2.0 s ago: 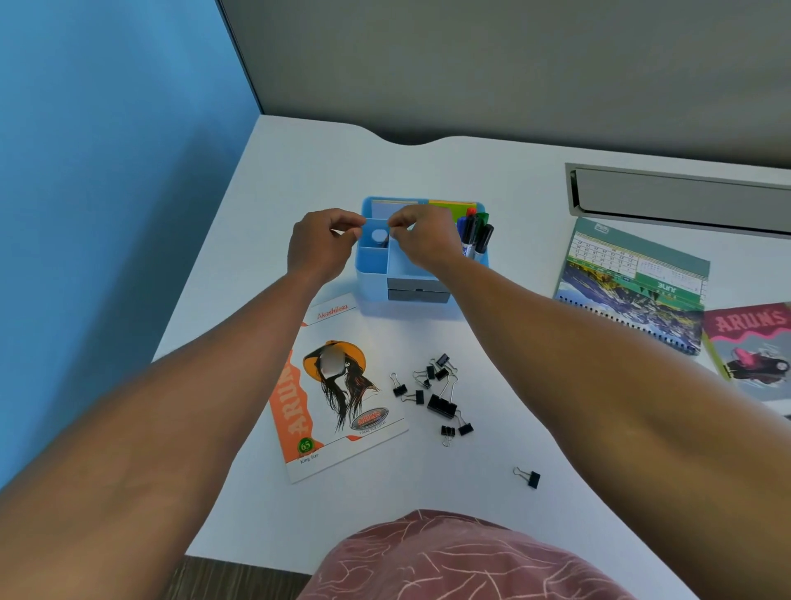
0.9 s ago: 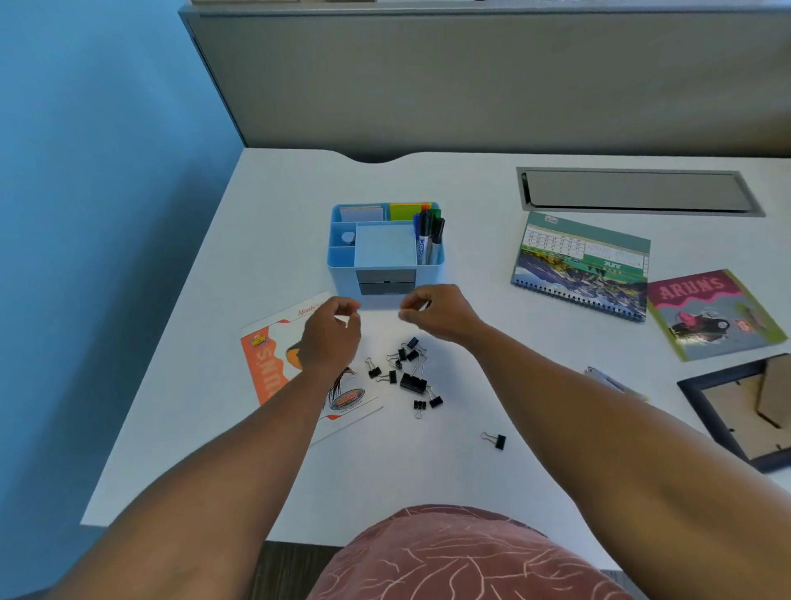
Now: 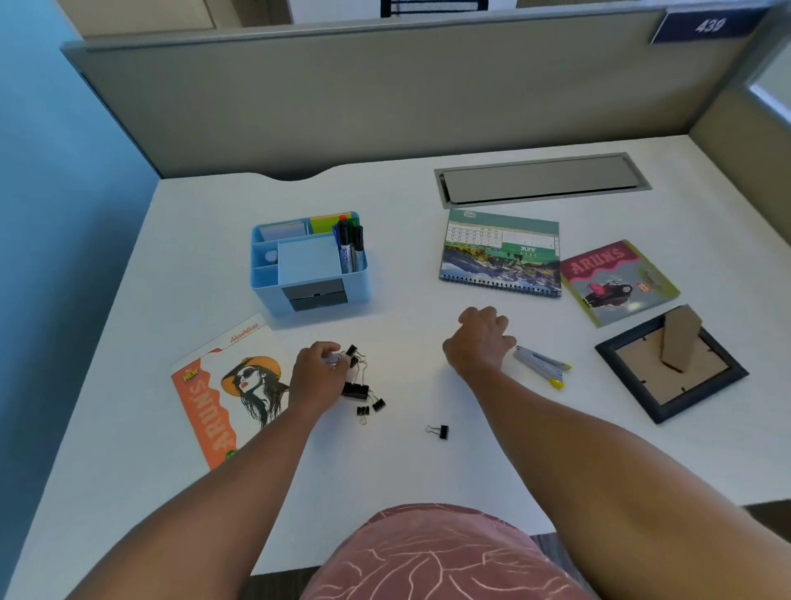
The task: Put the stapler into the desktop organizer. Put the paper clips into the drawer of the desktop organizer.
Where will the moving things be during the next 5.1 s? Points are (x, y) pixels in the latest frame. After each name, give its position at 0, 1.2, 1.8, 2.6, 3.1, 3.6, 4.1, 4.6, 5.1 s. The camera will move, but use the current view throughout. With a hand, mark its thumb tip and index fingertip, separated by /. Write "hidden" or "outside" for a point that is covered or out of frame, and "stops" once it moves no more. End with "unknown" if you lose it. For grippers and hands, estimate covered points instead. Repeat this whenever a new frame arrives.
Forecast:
grey and yellow stapler: (541, 365) (409, 344) (349, 334) (288, 307) (270, 282) (252, 258) (258, 280) (267, 281) (267, 281)
left hand: (345, 356)/(340, 348) (390, 330)/(390, 325) (330, 317)/(330, 315) (255, 282)/(263, 290) (259, 310)/(245, 307) (270, 306)/(253, 292) (271, 307)/(256, 297) (273, 310)/(257, 300) (283, 320)/(265, 302)
right hand: (464, 340)/(464, 322) (405, 339)/(404, 330) (345, 348)/(353, 326) (278, 302)/(281, 280) (276, 269)/(277, 271) (254, 252)/(257, 249) (264, 265)/(265, 260) (279, 260)/(271, 255) (292, 318)/(295, 323)

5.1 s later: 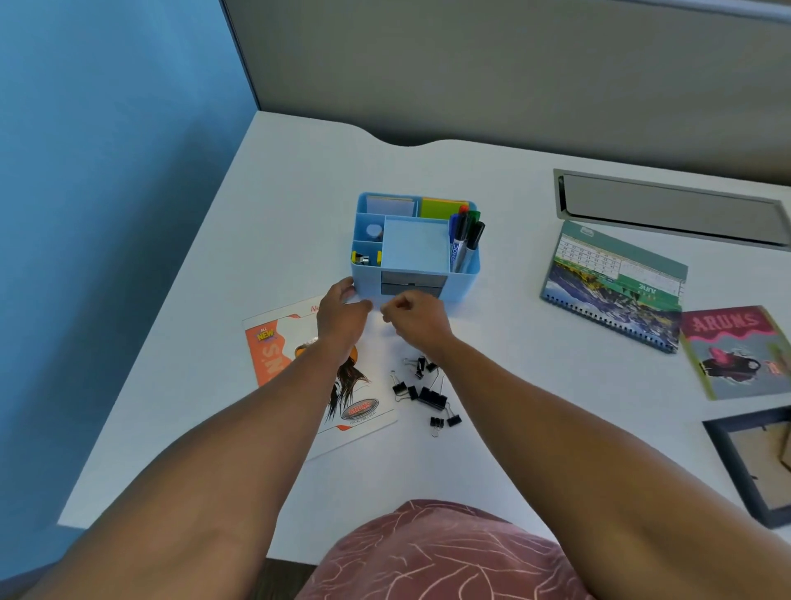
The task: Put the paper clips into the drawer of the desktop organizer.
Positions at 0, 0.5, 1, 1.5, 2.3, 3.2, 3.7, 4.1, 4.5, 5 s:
translucent grey organizer drawer: (403, 289) (403, 289) (405, 291) (405, 296) (409, 310) stops
bunch of small black binder clips: (420, 367) (420, 367) (420, 367) (420, 367) (420, 367) (417, 361) (405, 363) (403, 358) (401, 352) (404, 339)
bunch of small black binder clips: (431, 365) (431, 365) (431, 365) (431, 365) hidden (436, 356) (437, 354) (436, 347) (435, 340) (434, 330)
left hand: (370, 303)/(352, 278) (364, 310)/(351, 279) (363, 310)/(350, 279) (362, 309)/(350, 280) (362, 323)/(355, 307) (430, 380)/(429, 358) (416, 368)/(411, 354) (410, 365)/(411, 358) (406, 350)/(409, 347) (411, 338)/(424, 335)
right hand: (384, 306)/(386, 312) (408, 290)/(403, 314) (409, 287)/(404, 305) (409, 308)/(406, 312) (402, 316)/(406, 340) (425, 370)/(427, 353) (433, 369)/(441, 345) (442, 362)/(442, 345) (447, 360)/(450, 349) (436, 345)/(436, 337)

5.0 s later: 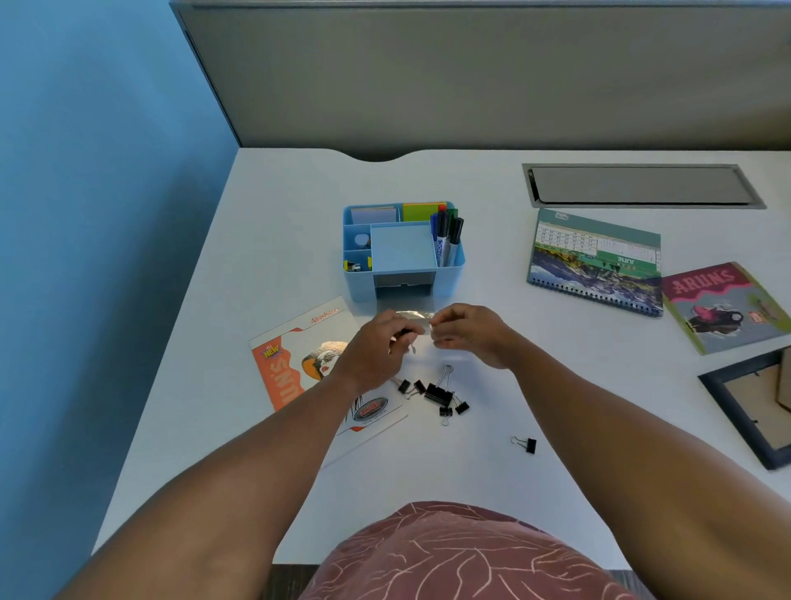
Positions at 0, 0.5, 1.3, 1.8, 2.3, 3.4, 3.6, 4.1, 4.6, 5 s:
bunch of small black binder clips: (403, 336) (393, 294) (389, 313) stops
bunch of small black binder clips: (430, 324) (410, 294) (407, 309) stops
pair of small black binder clips: (412, 387) (412, 387) (412, 387) (412, 387) (414, 380) (393, 360) (394, 359) (402, 361) (400, 359) (399, 344)
pair of small black binder clips: (454, 409) (454, 409) (454, 409) (457, 397) (461, 384) (462, 367) (464, 366) (463, 359) (455, 355) (453, 340)
left hand: (410, 333)/(421, 329) (395, 291)/(395, 285) (418, 363)/(415, 347) (417, 398)/(425, 369) (414, 393)/(415, 376) (388, 363)/(389, 344) (390, 362)/(389, 348) (400, 362)/(393, 353) (397, 362)/(398, 349) (407, 349)/(401, 338)
right hand: (433, 336)/(433, 329) (409, 299)/(412, 293) (420, 353)/(437, 348) (425, 425)/(451, 367) (463, 387)/(466, 369) (473, 378)/(471, 360) (474, 372)/(468, 359) (466, 366)/(459, 363) (457, 363)/(448, 357) (440, 345)/(438, 340)

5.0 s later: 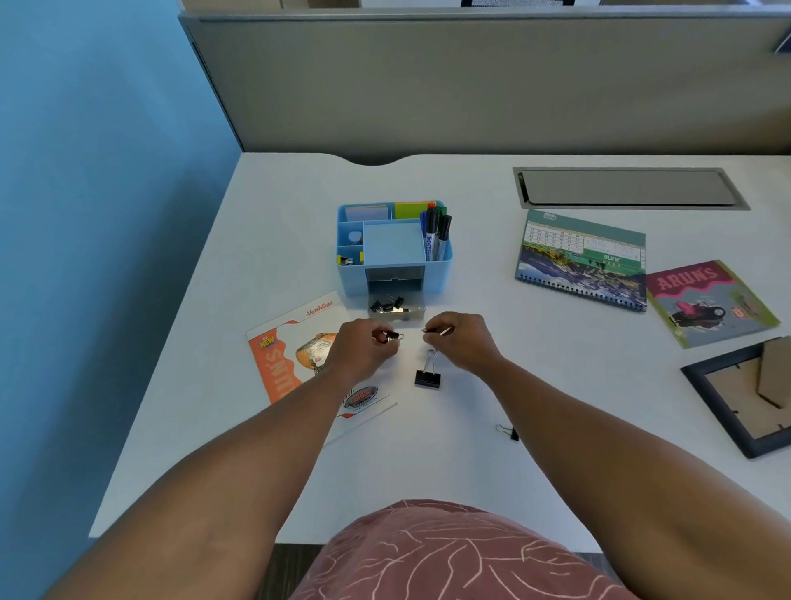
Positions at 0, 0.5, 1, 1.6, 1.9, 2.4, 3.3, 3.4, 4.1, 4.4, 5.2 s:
small black binder clip: (513, 433) (513, 433) (513, 433) (513, 433) (513, 433) (511, 430) (448, 329) (438, 316) hidden hidden hidden
pair of small black binder clips: (389, 335) (393, 290) hidden hidden hidden hidden hidden hidden hidden hidden hidden
pair of small black binder clips: (440, 330) (414, 292) hidden hidden hidden hidden hidden hidden hidden hidden hidden
left hand: (397, 339)/(391, 329) (395, 294)/(387, 280) (372, 286)/(372, 277) (358, 315)/(354, 316) (373, 345)/(375, 344) (383, 365)/(383, 356) (378, 337)/(346, 307) (379, 334)/(343, 302) (377, 324)/(338, 286) (379, 322)/(347, 282) (376, 305)/(344, 280)
right hand: (428, 336)/(427, 332) (413, 292)/(408, 284) (433, 292)/(423, 284) (459, 355)/(474, 353) (486, 425)/(509, 397) (511, 438)/(517, 423) (456, 329)/(454, 329) (445, 318)/(446, 315) (433, 308)/(432, 301) (416, 322)/(431, 302) (415, 303)/(446, 271)

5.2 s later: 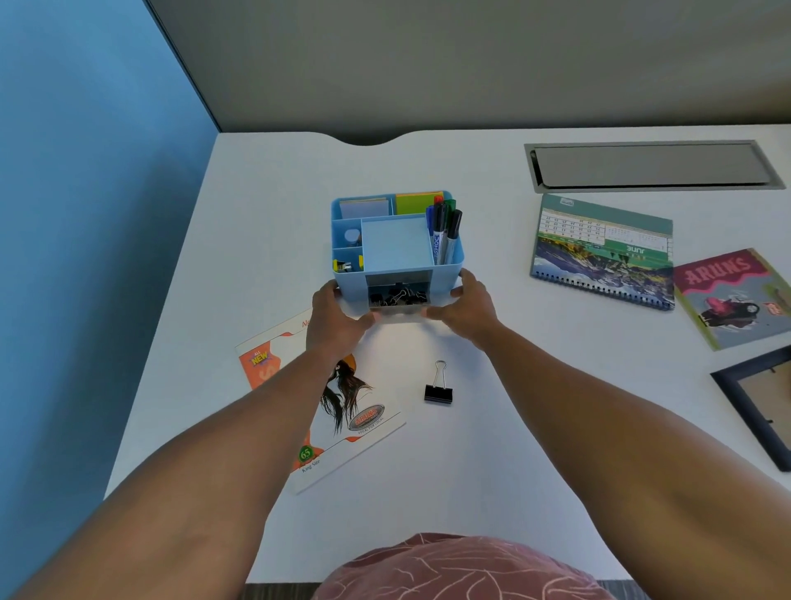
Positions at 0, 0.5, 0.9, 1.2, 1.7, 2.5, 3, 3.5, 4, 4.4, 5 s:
left hand: (378, 312)/(341, 283) (371, 298)/(338, 282) (371, 291)/(338, 280) (371, 290)/(338, 281) (368, 296)/(338, 282) (367, 299)/(338, 281) (366, 305)/(338, 281) (364, 317)/(338, 286) (366, 319)/(333, 289) (366, 333)/(352, 313) (412, 367)/(412, 368)
right hand: (422, 309)/(455, 270) (426, 293)/(456, 274) (425, 288)/(456, 275) (428, 290)/(457, 283) (401, 287)/(409, 293) (399, 280)/(398, 282) (390, 294)/(395, 299) (396, 295)/(391, 307) (396, 318)/(414, 342) (417, 387)/(446, 369) (436, 410)/(435, 371)

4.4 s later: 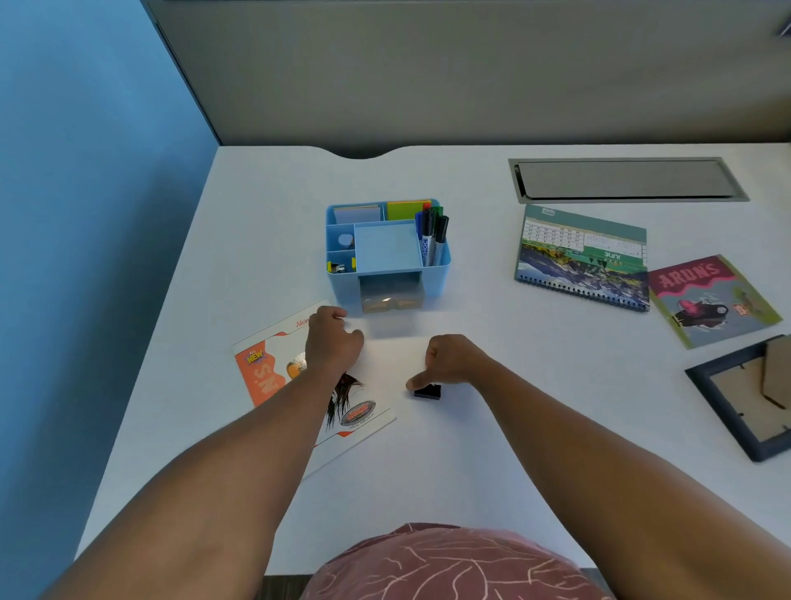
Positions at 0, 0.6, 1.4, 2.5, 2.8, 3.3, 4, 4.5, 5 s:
large black binder clip: (428, 391) (424, 394) (415, 360) (396, 278) (394, 288) (387, 292) (389, 295) (387, 282) (389, 285)
left hand: (358, 332)/(344, 313) (402, 364)/(402, 366) (411, 368)/(409, 347) (378, 326)/(351, 315) (378, 315)/(355, 306) (378, 313)/(361, 305) (377, 313)/(360, 306) (377, 314)/(361, 307) (374, 312)/(332, 296)
right hand: (407, 383)/(435, 366) (425, 405)/(424, 369) (417, 379)/(421, 359) (405, 275)/(405, 268) (406, 279)/(399, 280) (402, 279)/(397, 284) (392, 275)/(387, 273) (401, 281)/(399, 287) (407, 288)/(417, 280)

